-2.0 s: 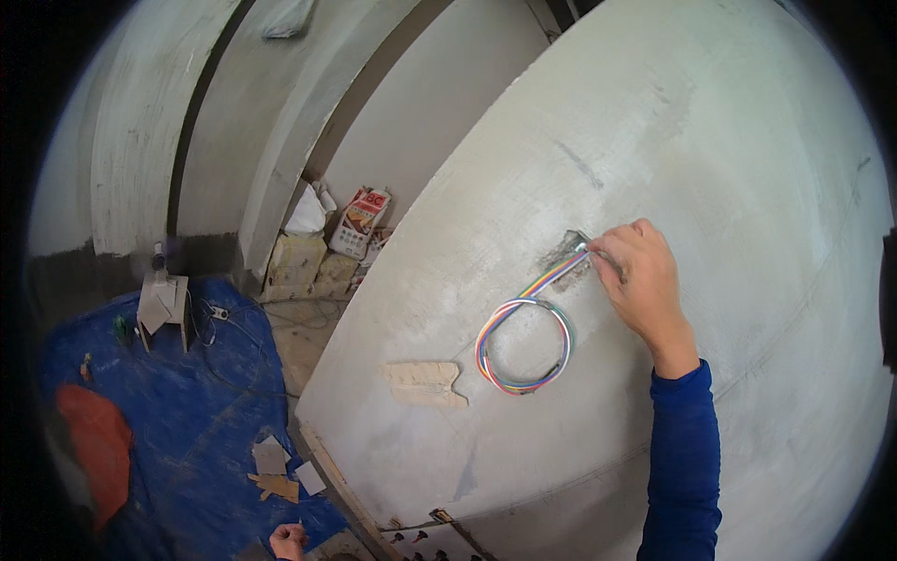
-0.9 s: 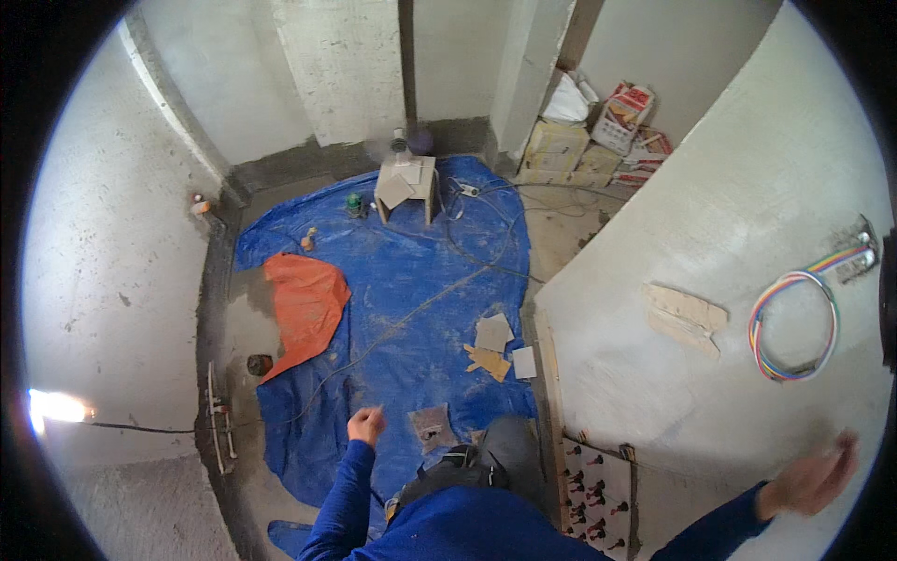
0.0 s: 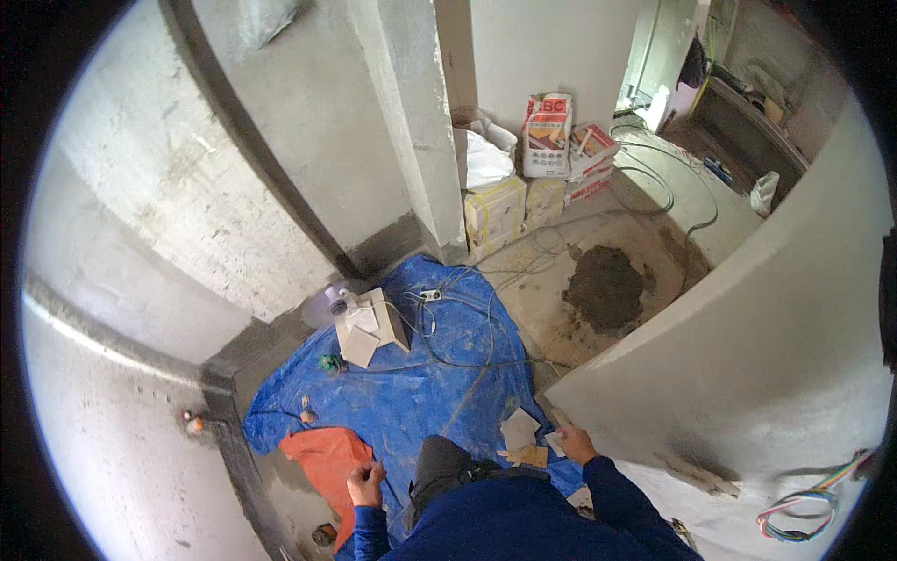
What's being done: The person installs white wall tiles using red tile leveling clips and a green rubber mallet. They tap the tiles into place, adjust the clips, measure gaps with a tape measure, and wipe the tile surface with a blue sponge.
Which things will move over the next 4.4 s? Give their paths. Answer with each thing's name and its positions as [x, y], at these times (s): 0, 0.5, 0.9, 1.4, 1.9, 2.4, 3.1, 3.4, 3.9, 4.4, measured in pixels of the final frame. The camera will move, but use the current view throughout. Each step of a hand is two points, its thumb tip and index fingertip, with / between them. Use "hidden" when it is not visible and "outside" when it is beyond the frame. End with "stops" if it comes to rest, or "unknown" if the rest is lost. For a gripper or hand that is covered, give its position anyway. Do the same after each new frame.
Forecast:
utility knife: hidden hidden hidden hidden hidden [506, 259] [504, 218] [493, 195] stops
left hand: [378, 465]/[378, 470] [369, 345]/[365, 350] [391, 292]/[390, 292] [405, 275]/[403, 279] [443, 247]/[439, 249] [468, 214]/[466, 216] [468, 213]/[463, 207] [472, 214]/[468, 211] [480, 209]/[476, 208] [482, 207]/[478, 208]
right hand: [555, 441]/[558, 433] [524, 379]/[531, 377] [514, 314]/[518, 312] [488, 225]/[490, 226] [474, 206]/[476, 205] [504, 263]/[508, 262] [507, 221]/[506, 222] [496, 197]/[497, 200] stops

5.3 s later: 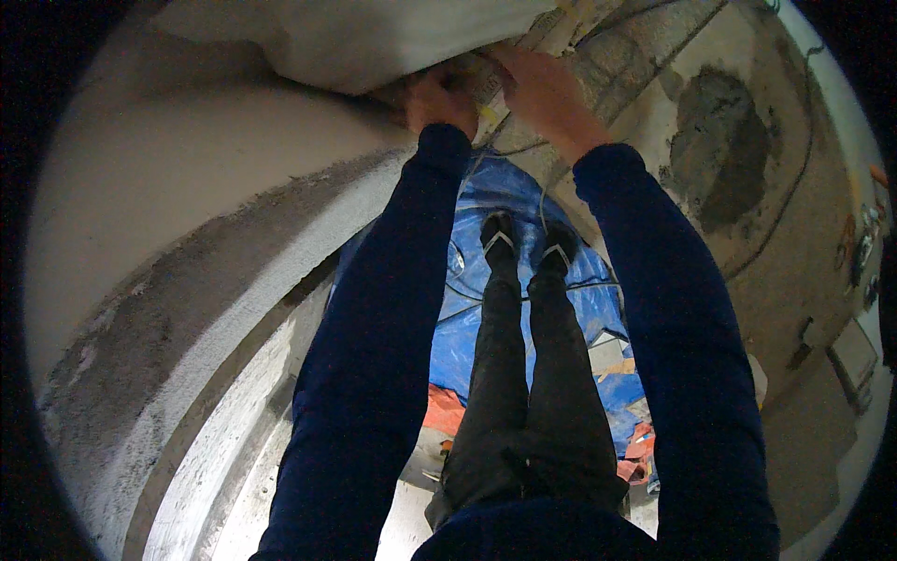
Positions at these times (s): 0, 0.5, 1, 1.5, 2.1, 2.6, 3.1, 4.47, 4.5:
yellow plastic strap piece: hidden hidden [456, 167] [446, 178] [449, 170] [464, 170] [451, 175] [532, 386] [548, 404]
utility knife: hidden hidden [511, 158] [464, 164] [436, 187] [463, 196] [447, 186] hidden hidden
left hand: [470, 78]/[451, 72] [468, 98]/[456, 91] [445, 184]/[440, 183] [448, 202]/[431, 182] [449, 210]/[450, 209] [461, 208]/[460, 211] [445, 212]/[442, 214] [497, 380]/[496, 361] [514, 403]/[513, 383]
right hand: [495, 72]/[481, 47] [482, 82]/[478, 63] [524, 174]/[524, 165] [473, 175]/[475, 168] [457, 194]/[453, 185] [484, 209]/[480, 201] [468, 194]/[467, 189] [565, 419]/[554, 408] [580, 440]/[572, 427]

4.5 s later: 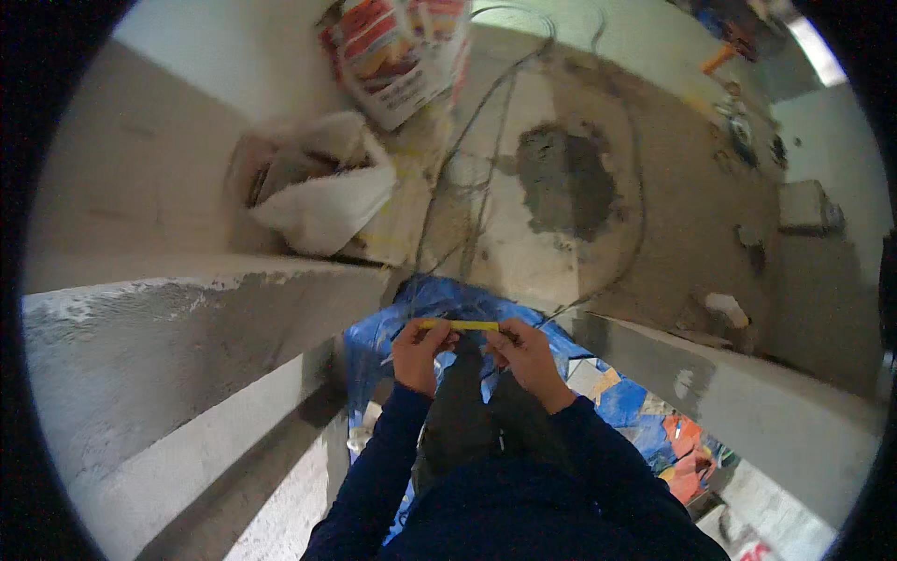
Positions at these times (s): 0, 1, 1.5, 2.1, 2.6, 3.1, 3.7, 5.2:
yellow plastic strap piece: [461, 324] [665, 541] [680, 525] [690, 513] [725, 483] [727, 429] [725, 416] [784, 403]
left hand: [441, 326]/[441, 324] [646, 527]/[640, 522] [688, 467]/[688, 460] [713, 446]/[707, 439] [728, 480]/[718, 481] [723, 436]/[715, 437] [723, 416]/[721, 416] [721, 403]/[718, 401]
right hand: [490, 335]/[488, 338] [677, 544]/[675, 539] [587, 522]/[584, 522] [692, 511]/[687, 512] [726, 485]/[724, 483] [728, 434]/[724, 432] [726, 422]/[724, 419] [781, 405]/[781, 403]

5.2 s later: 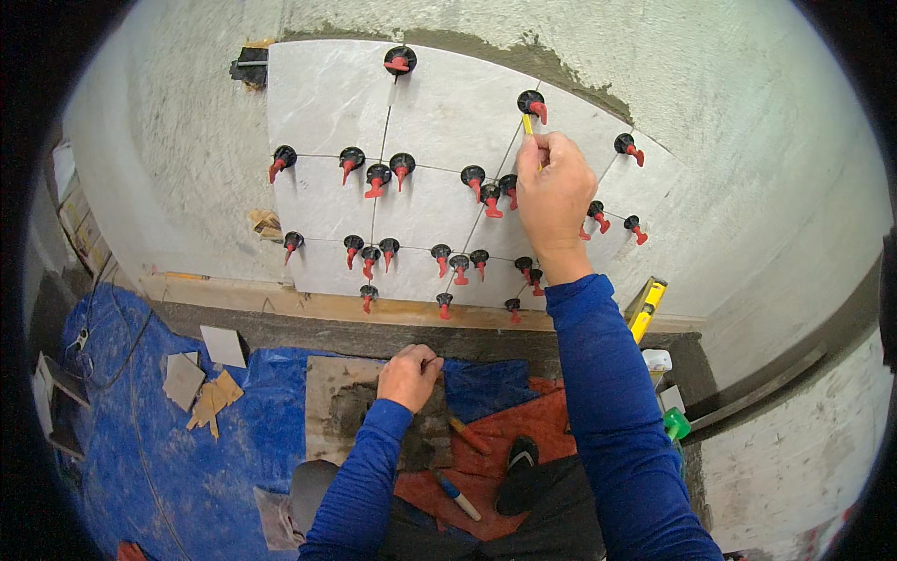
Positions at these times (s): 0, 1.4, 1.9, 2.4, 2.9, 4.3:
yellow plastic strap piece: [527, 126] [508, 171] [507, 173] [503, 182] [507, 180] [500, 179]
right hand: [528, 141]/[535, 147] [515, 179]/[524, 182] [517, 184]/[522, 181] stops

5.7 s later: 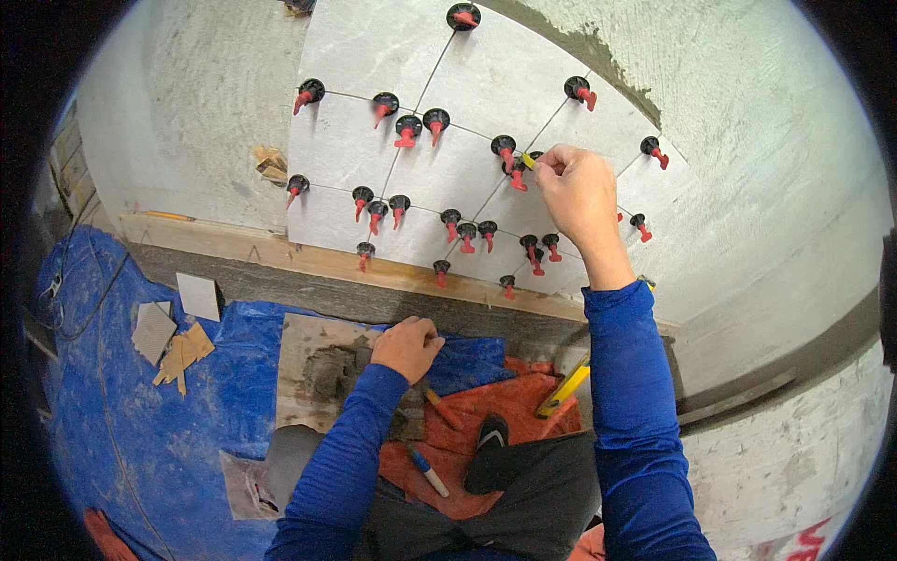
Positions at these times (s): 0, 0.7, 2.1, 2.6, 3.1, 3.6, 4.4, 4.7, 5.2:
yellow plastic strap piece: [528, 161] [520, 162] [528, 159] [525, 157] [560, 193] [594, 233] [638, 462] [632, 466] [622, 474]
left hand: [439, 341]/[428, 338] [441, 341]/[428, 339] [442, 343]/[431, 340] [444, 341]/[431, 340] [445, 341]/[433, 339] [437, 343]/[425, 339] [389, 372]/[381, 365] [372, 396]/[360, 391] [405, 402]/[394, 394]
right hand: [542, 167]/[545, 169] [533, 169]/[538, 166] [537, 168]/[541, 176] [532, 161]/[540, 171] [528, 165]/[534, 168] [598, 250]/[600, 249] [634, 469]/[634, 467] [597, 476]/[597, 479] [626, 484]/[625, 479]

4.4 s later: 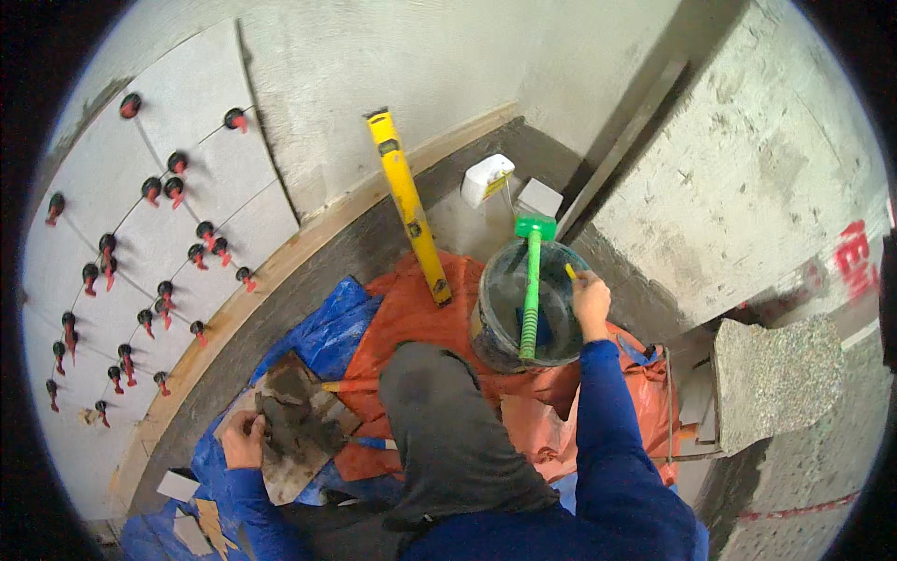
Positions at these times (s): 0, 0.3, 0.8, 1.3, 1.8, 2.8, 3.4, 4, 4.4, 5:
yellow plastic strap piece: [570, 272] [567, 282] [562, 298] [558, 291] [562, 309] [569, 352] hidden hidden hidden hidden
blue sponge: [535, 325] [535, 325] [535, 325] [535, 325] [535, 325] [535, 325] [545, 315] [552, 307] [557, 286] [555, 282]
left hand: [260, 423]/[255, 422] [271, 449]/[266, 451] [292, 431]/[284, 430] [295, 438]/[291, 440] [290, 455]/[284, 455] [292, 450]/[289, 453] [299, 458]/[291, 456] [316, 431]/[307, 430] [325, 420]/[316, 417] [320, 421]/[310, 418]
right hand: [572, 282]/[572, 279] [554, 306]/[559, 307] [576, 306]/[571, 301] [569, 296]/[568, 292] [547, 312]/[551, 313] [572, 338]/[569, 345] [553, 315]/[550, 306] [550, 287]/[540, 289] [562, 272]/[551, 276] [560, 278]/[554, 276]

